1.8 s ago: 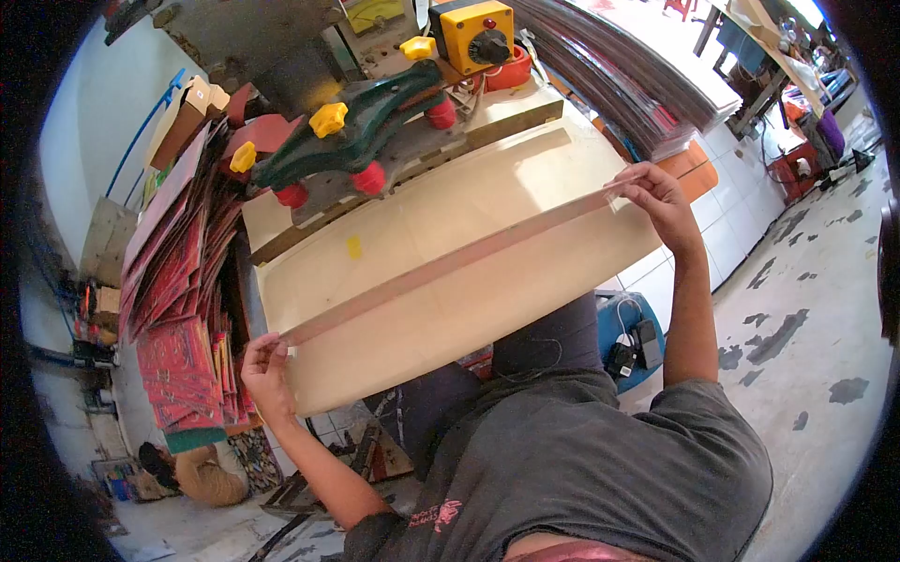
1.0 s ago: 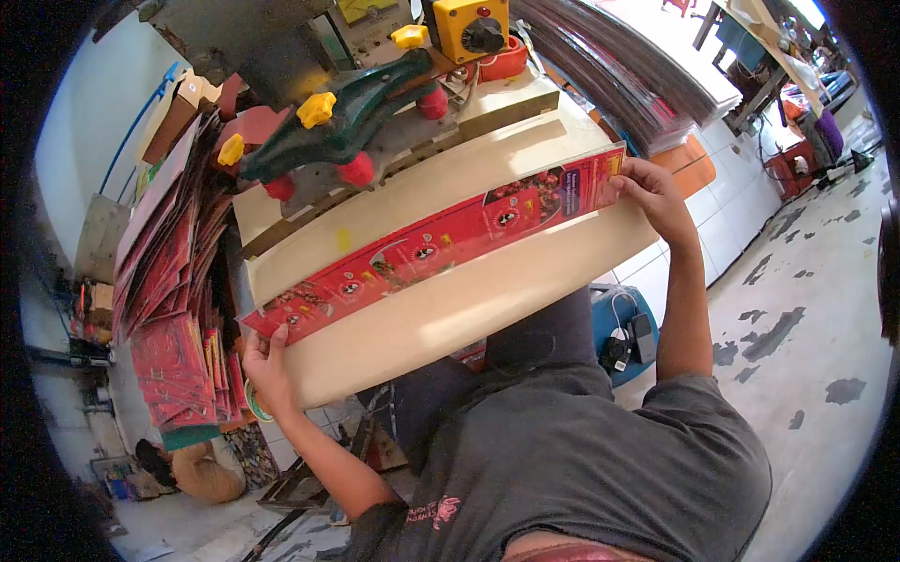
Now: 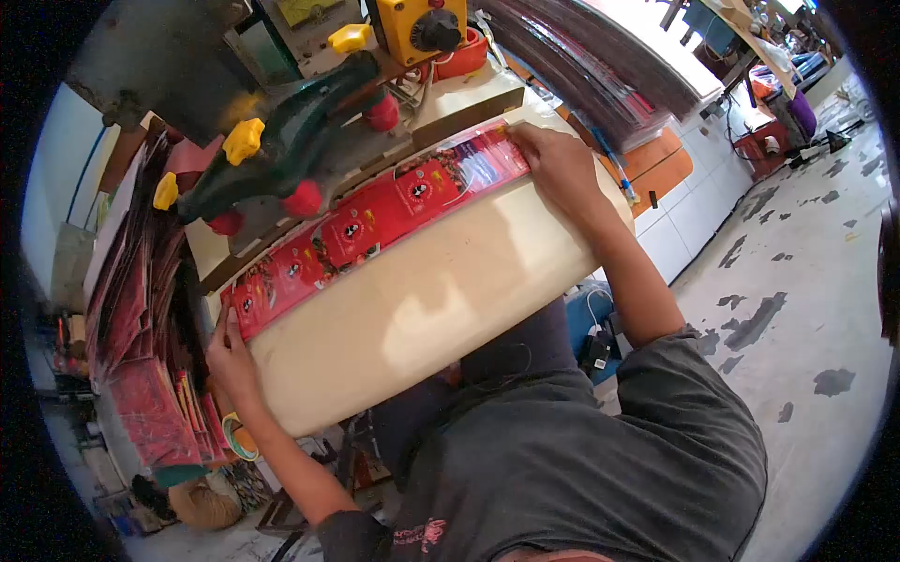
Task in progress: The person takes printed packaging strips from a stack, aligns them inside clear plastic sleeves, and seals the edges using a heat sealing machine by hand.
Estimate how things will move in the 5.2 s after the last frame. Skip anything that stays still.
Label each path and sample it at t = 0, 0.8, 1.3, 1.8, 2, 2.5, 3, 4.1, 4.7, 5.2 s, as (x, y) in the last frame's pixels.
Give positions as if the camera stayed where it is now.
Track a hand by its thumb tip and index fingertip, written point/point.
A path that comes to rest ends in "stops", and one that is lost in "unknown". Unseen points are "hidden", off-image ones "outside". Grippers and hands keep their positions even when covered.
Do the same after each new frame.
red printed strip in clear sleeve: (377, 218) (358, 231) (342, 243) (345, 243) (365, 226) (372, 223) (362, 229) (336, 249) (342, 243) (349, 242)
left hand: (231, 311)/(226, 306) (229, 314)/(225, 311) (227, 315)/(225, 310) (228, 315)/(225, 313) (232, 310)/(227, 301) (233, 311)/(227, 307) (230, 314)/(224, 306) (233, 339)/(229, 328) stops
right hand: (521, 145)/(515, 133) (519, 141)/(513, 133) (517, 140)/(514, 129) (515, 142)/(511, 132) (522, 141)/(520, 131) (518, 141)/(515, 133) (517, 140)/(516, 132) (533, 161)/(524, 143) stops

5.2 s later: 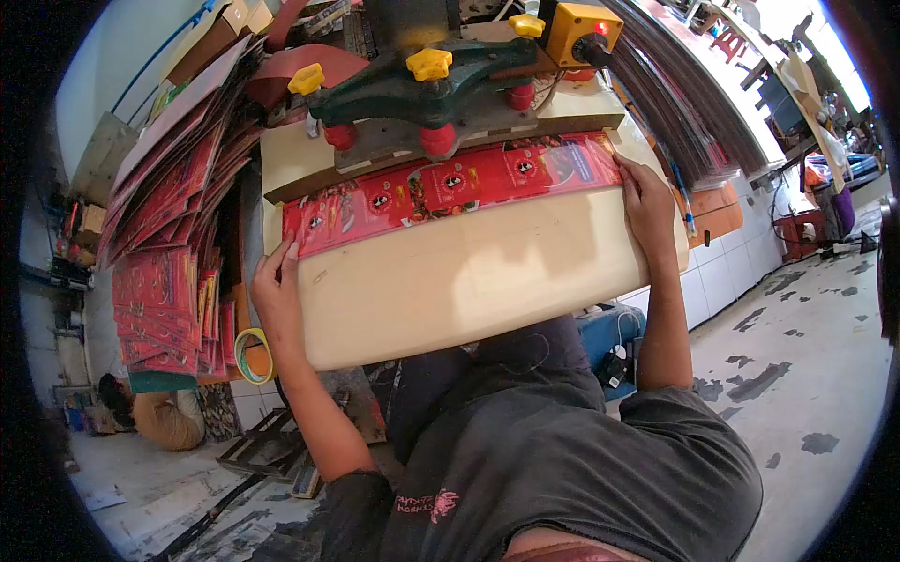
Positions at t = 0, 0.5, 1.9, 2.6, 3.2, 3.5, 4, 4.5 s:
red printed strip in clear sleeve: (453, 188) (451, 187) (448, 189) (459, 185) (457, 184) (456, 183) (442, 225) (421, 247)
left hand: (293, 248)/(286, 238) (292, 248)/(286, 238) (290, 249)/(287, 239) (302, 216)/(292, 204) (299, 220)/(283, 211) (292, 219)/(278, 215) (272, 263)/(251, 250) (325, 288)/(301, 264)
right hand: (626, 175)/(621, 159) (626, 173)/(621, 158) (625, 173)/(621, 158) (610, 147)/(608, 138) (612, 147)/(609, 136) (618, 145)/(614, 130) (644, 176)/(646, 151) (392, 246)/(371, 226)

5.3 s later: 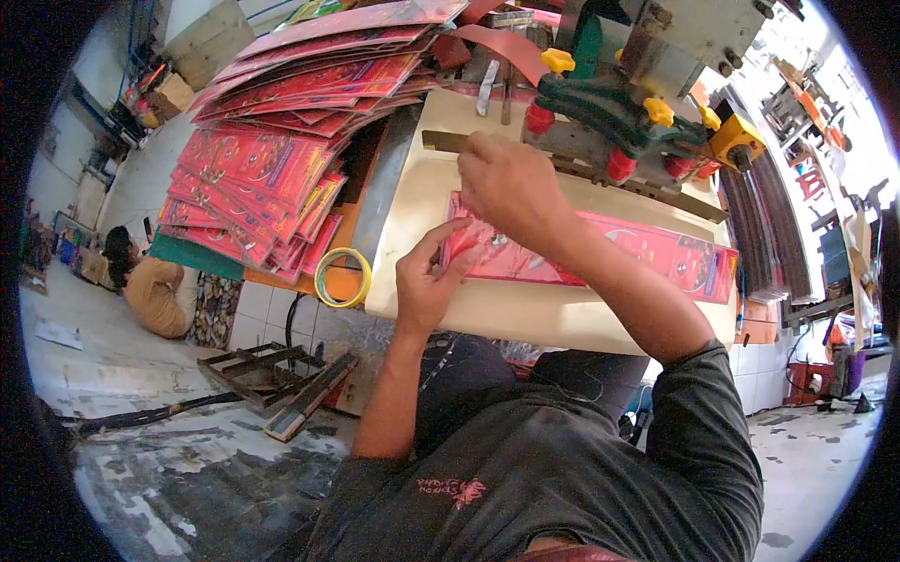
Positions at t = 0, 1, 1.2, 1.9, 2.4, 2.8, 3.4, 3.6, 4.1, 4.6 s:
red printed strip in clear sleeve: (591, 250) (592, 249) (592, 251) (597, 256) (589, 259) (593, 286) (587, 259) (593, 256) (563, 255) (409, 164)
thin clear plastic offcut: hidden (719, 269) (756, 282) (681, 252) (776, 275) (816, 334) (747, 345) (614, 393) hidden hidden
left hand: (474, 251)/(463, 223) (441, 241)/(432, 227) (436, 240)/(426, 227) (435, 240)/(426, 230) (406, 240)/(394, 227) (401, 234)/(380, 218) (406, 224)/(402, 221) (414, 226)/(409, 220) (395, 232)/(400, 225) (331, 172)/(289, 142)
right hand: (471, 179)/(476, 171) (767, 297)/(771, 298) (798, 307)/(801, 305) (694, 249)/(698, 239) (809, 282)/(803, 283) (840, 336)/(837, 338) (789, 339)/(781, 332) (764, 296)/(758, 293) (729, 302)/(719, 288) (656, 321)/(646, 326)

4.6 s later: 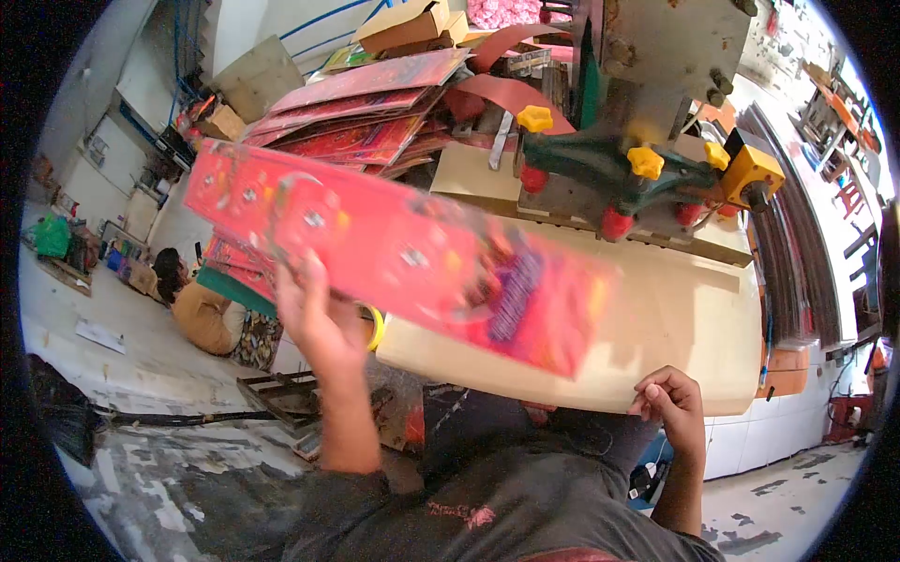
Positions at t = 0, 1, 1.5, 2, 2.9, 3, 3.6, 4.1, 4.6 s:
red printed strip in clear sleeve: (380, 246) (363, 94) (371, 82) (404, 76) stops
left hand: (313, 256)/(289, 223) (359, 95)/(354, 86) (347, 90)/(340, 79) (367, 152)/(360, 118) (474, 327)/(479, 308) (472, 328)/(477, 311) (478, 330)/(480, 316) stops
right hand: (649, 385)/(641, 389) (644, 375)/(638, 379) (747, 374)/(747, 352) (841, 337)/(869, 325) (848, 329)/(866, 310) (858, 325)/(869, 315) (854, 323)/(850, 335) stops

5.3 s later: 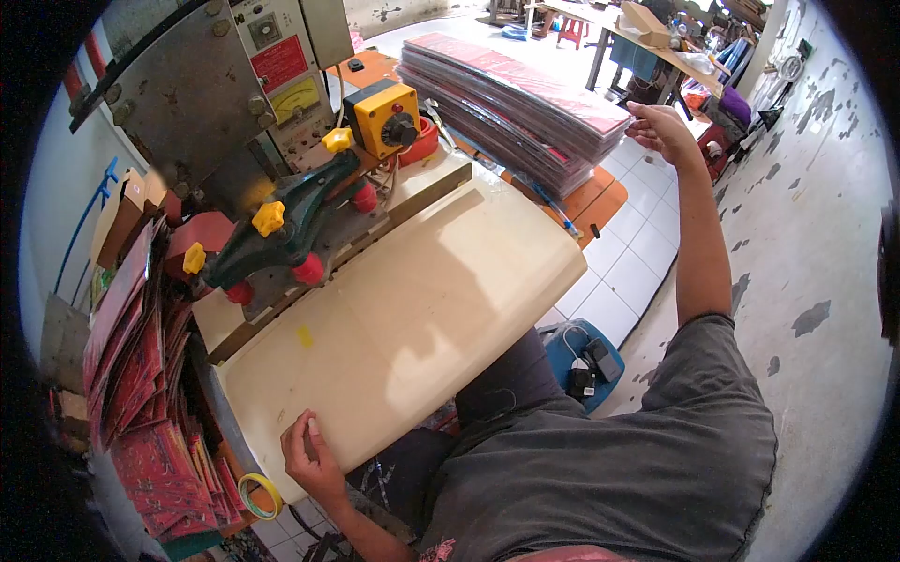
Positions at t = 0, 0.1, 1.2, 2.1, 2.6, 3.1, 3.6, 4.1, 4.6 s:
bundle of sleeved red strips: (517, 77) (519, 78) (520, 70) (532, 47) (570, 56) (528, 86) (387, 354) (395, 336) (394, 339)
right hand: (628, 102)/(627, 117) (632, 103)/(630, 116) (626, 91)/(621, 88) (607, 89)/(597, 87) (670, 168)/(649, 141) (669, 235)/(657, 228) (610, 250)/(579, 238) (544, 229)/(523, 221) (541, 229)/(525, 214)

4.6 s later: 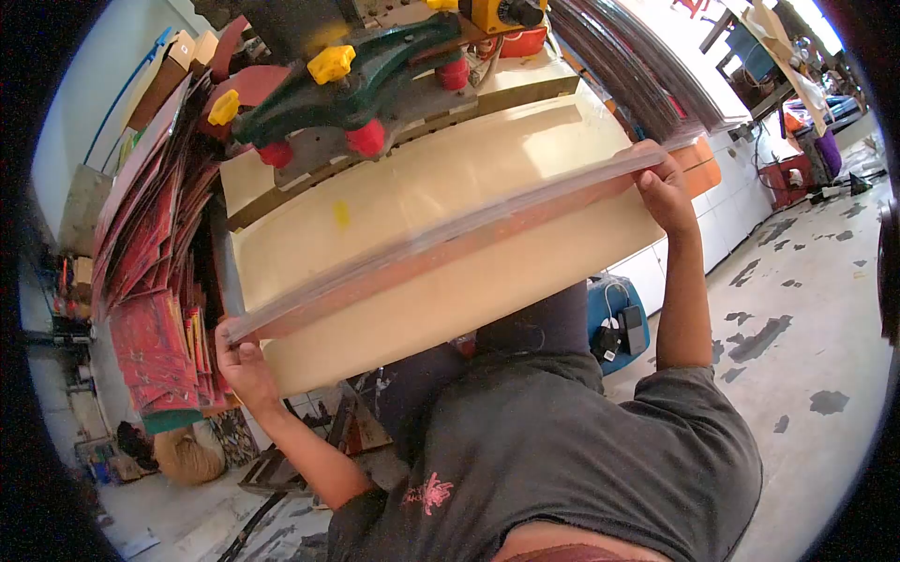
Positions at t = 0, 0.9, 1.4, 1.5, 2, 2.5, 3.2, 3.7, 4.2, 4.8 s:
bundle of sleeved red strips: (447, 242) (450, 258) (451, 277) (450, 275) (452, 269) (458, 269) (454, 292) stops
red printed strip in clear sleeve: hidden hidden hidden hidden hidden (428, 272) (457, 243) (467, 219) (431, 247) (421, 195)
yellow tape roll: (244, 381) (244, 381) (244, 381) (244, 381) (244, 381) (244, 381) (240, 374) (216, 309) stops
left hand: (249, 338)/(235, 318) (267, 319)/(247, 314) (284, 345)/(269, 346) (284, 345)/(272, 348) (285, 343)/(264, 346) (279, 347)/(266, 347) (262, 386)/(251, 380) (229, 324)/(220, 317) (240, 319)/(230, 296) (255, 273)/(245, 256)
right hand: (642, 176)/(627, 152) (610, 166)/(624, 170) (595, 193)/(620, 194) (602, 190)/(624, 192) (612, 183)/(625, 191) (629, 171)/(612, 163) (692, 159)/(681, 139) (706, 175)/(695, 148) (683, 172)/(666, 156) (576, 126)/(577, 117)

